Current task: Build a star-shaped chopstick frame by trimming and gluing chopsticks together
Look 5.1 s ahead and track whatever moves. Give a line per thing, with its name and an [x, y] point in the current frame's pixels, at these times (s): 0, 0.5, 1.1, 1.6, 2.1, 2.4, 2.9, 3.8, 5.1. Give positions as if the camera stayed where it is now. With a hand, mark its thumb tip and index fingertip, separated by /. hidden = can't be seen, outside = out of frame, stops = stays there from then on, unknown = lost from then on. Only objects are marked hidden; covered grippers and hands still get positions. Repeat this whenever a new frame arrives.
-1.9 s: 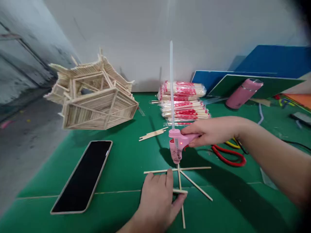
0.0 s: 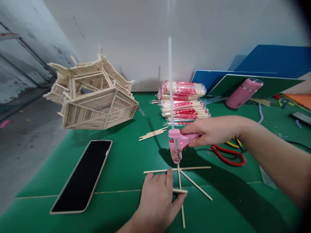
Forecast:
pink hot glue gun: [176, 142] [176, 141] [177, 141] [177, 141] [177, 141] [177, 141] [177, 141] [209, 123] [211, 140]
short chopstick piece: [177, 190] [177, 191] [177, 190] [177, 190] [176, 191] [176, 191] [176, 190] [168, 167] [169, 156]
left hand: [181, 191]/[173, 171] [181, 191]/[173, 172] [181, 191]/[173, 171] [181, 191]/[173, 172] [181, 191]/[172, 171] [181, 191]/[173, 171] [182, 192]/[172, 172] [171, 177]/[169, 166] [171, 149]/[176, 156]
right hand: [192, 146]/[195, 144] [192, 146]/[196, 143] [193, 147]/[197, 143] [194, 146]/[197, 144] [193, 145]/[196, 143] [193, 146]/[197, 143] [194, 146]/[197, 143] [215, 136]/[212, 135] [218, 155]/[215, 155]

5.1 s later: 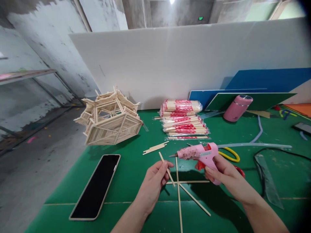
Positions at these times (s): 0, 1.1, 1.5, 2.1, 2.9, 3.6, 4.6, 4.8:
pink hot glue gun: [202, 154] [200, 156] [200, 156] [200, 156] [201, 156] [216, 142] [233, 148] [233, 148]
short chopstick piece: [167, 168] [152, 159] [152, 159] [152, 160] [153, 160] [159, 163] [162, 169] [160, 164]
left hand: [168, 162]/[173, 168] [150, 159]/[153, 158] [150, 158]/[153, 157] [151, 158]/[154, 157] [152, 158]/[154, 158] [159, 162]/[162, 162] [172, 171]/[170, 171] [169, 165]/[168, 167]
right hand: [207, 167]/[206, 167] [204, 170]/[198, 164] [205, 169]/[200, 164] [205, 169]/[201, 166] [205, 169]/[201, 166] [217, 156]/[218, 148] [174, 174]/[173, 173] [170, 170]/[167, 173]

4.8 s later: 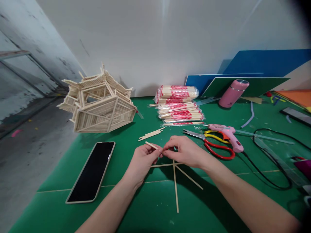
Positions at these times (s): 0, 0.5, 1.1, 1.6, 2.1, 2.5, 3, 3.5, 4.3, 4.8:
short chopstick piece: [155, 148] [159, 146] [165, 155] [166, 156] [168, 159] [169, 161] [171, 164] [173, 165] stops
left hand: [164, 148]/[163, 151] [160, 152]/[163, 146] [160, 153]/[162, 151] [161, 155]/[163, 153] [163, 157]/[164, 156] [164, 160]/[166, 159] [168, 165]/[165, 167] [171, 166]/[169, 169] [171, 169]/[170, 171] [172, 166]/[169, 169]
right hand: [165, 153]/[162, 156] [166, 152]/[169, 156] [187, 164]/[183, 155] [185, 164]/[178, 161] [181, 169]/[177, 161] [184, 169]/[181, 166] [186, 170]/[185, 174] stops

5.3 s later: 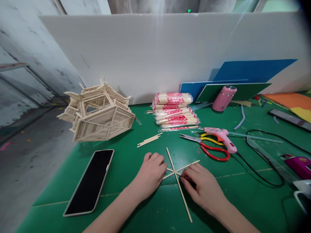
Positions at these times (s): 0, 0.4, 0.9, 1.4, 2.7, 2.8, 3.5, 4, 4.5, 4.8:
short chopstick piece: [169, 170] [168, 168] [170, 169] [171, 171] [161, 167] [161, 167] [154, 167] [150, 166] stops
left hand: [166, 167]/[166, 170] [165, 167]/[167, 167] [167, 168]/[168, 172] [169, 170]/[167, 177] [145, 151]/[146, 150] [146, 152]/[146, 151] [170, 176]/[174, 176] stops
right hand: [185, 178]/[184, 181] [186, 166]/[183, 168] [184, 174]/[184, 178] [182, 173]/[182, 177] [220, 142]/[215, 141] [221, 142]/[216, 141] [213, 143]/[209, 143] [191, 173]/[185, 155] [192, 198]/[175, 168] [187, 200]/[174, 169]

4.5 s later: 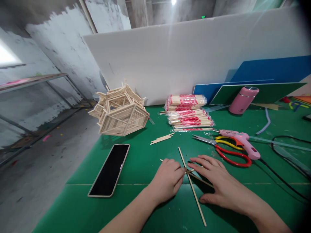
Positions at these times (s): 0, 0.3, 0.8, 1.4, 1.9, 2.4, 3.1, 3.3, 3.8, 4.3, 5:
short chopstick piece: [162, 161] [162, 160] [181, 169] [180, 167] [182, 169] stops
left hand: [184, 176]/[188, 174] [183, 175]/[186, 174] [178, 168]/[181, 169] [177, 165]/[178, 168] [179, 167]/[180, 171] [181, 167]/[181, 172] stops
right hand: [206, 198]/[188, 166] [201, 200]/[187, 166] [201, 180]/[193, 163] [199, 171]/[196, 174] [195, 175]/[194, 179] [193, 173]/[194, 177] stops

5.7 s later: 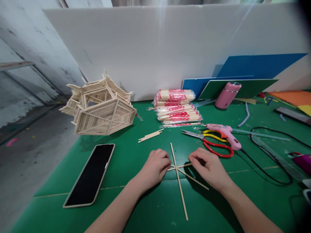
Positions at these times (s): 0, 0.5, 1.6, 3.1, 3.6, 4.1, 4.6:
short chopstick piece: [173, 166] [172, 166] [165, 163] hidden [165, 161] [166, 162] [163, 161]
left hand: [171, 165]/[171, 169] [176, 171]/[175, 165] [161, 161]/[161, 164] [173, 167]/[172, 173] [162, 157]/[163, 159] [165, 161]/[163, 165] [164, 166]/[164, 172]
right hand: [191, 158]/[190, 165] [193, 154]/[192, 155] [192, 159]/[190, 161] [180, 168]/[181, 172] [189, 158]/[187, 161] [199, 148]/[197, 148] [195, 152]/[193, 151]

